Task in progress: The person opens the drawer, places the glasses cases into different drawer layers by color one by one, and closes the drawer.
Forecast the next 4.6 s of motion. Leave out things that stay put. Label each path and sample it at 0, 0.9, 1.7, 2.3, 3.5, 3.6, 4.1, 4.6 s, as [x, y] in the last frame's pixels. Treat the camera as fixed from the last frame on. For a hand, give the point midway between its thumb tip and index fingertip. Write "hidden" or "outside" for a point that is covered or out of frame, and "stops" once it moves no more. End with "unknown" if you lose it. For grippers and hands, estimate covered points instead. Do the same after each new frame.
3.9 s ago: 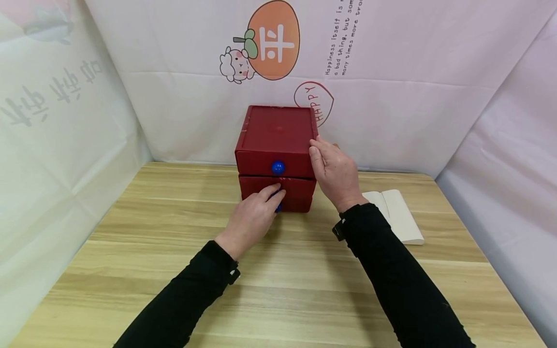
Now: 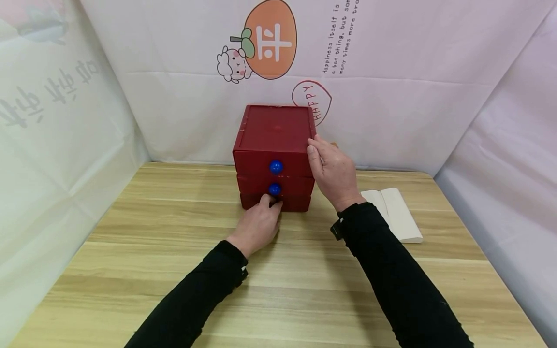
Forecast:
red drawer with blue knob: [277, 203] [275, 205] [274, 211] [273, 216] [273, 225] [273, 226] [274, 230] [274, 231]
left hand: [285, 211] [285, 216] [284, 227] [283, 237] [284, 256] [284, 259] [284, 265] [284, 267]

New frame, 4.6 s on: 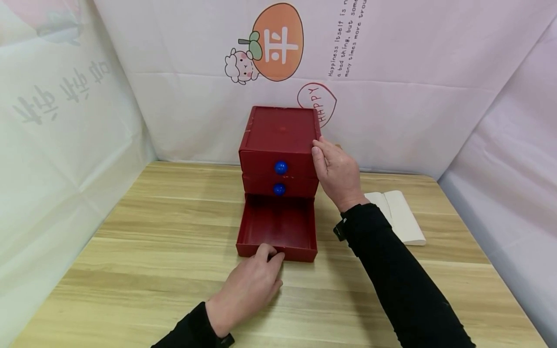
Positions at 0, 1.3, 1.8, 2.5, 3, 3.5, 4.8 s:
left hand: [287, 266] [290, 252] [279, 216] [250, 163] [251, 141] [257, 135] [257, 140]

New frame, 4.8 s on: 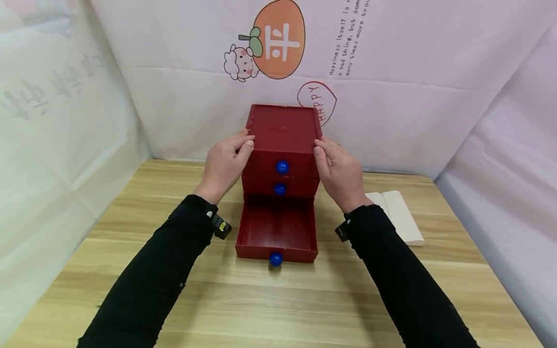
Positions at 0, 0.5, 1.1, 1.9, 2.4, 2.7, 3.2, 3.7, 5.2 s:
white glasses case: [382, 207] [382, 207] [382, 207] [382, 207] [365, 225] [364, 227] [356, 223] [306, 254] [250, 230]
right hand: [321, 144] [343, 140] [378, 174] [378, 217] [376, 219] [375, 220] [369, 210] [339, 221] [265, 221]

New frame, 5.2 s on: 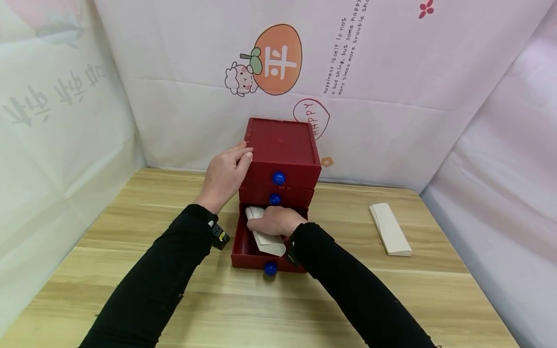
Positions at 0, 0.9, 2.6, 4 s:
white glasses case: [265, 233] [258, 233] [256, 232] [251, 233]

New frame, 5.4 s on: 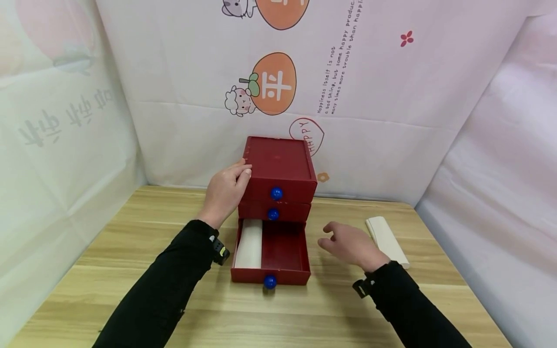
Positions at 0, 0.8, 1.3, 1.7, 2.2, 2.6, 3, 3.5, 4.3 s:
white glasses case: [387, 242] [387, 242] [387, 242] [380, 233] [382, 238] [382, 239] [383, 239] [382, 239] [377, 236]
right hand: [327, 238] [353, 230] [372, 235] [379, 241] [382, 245] [390, 246] [391, 246] [390, 246] [382, 244]

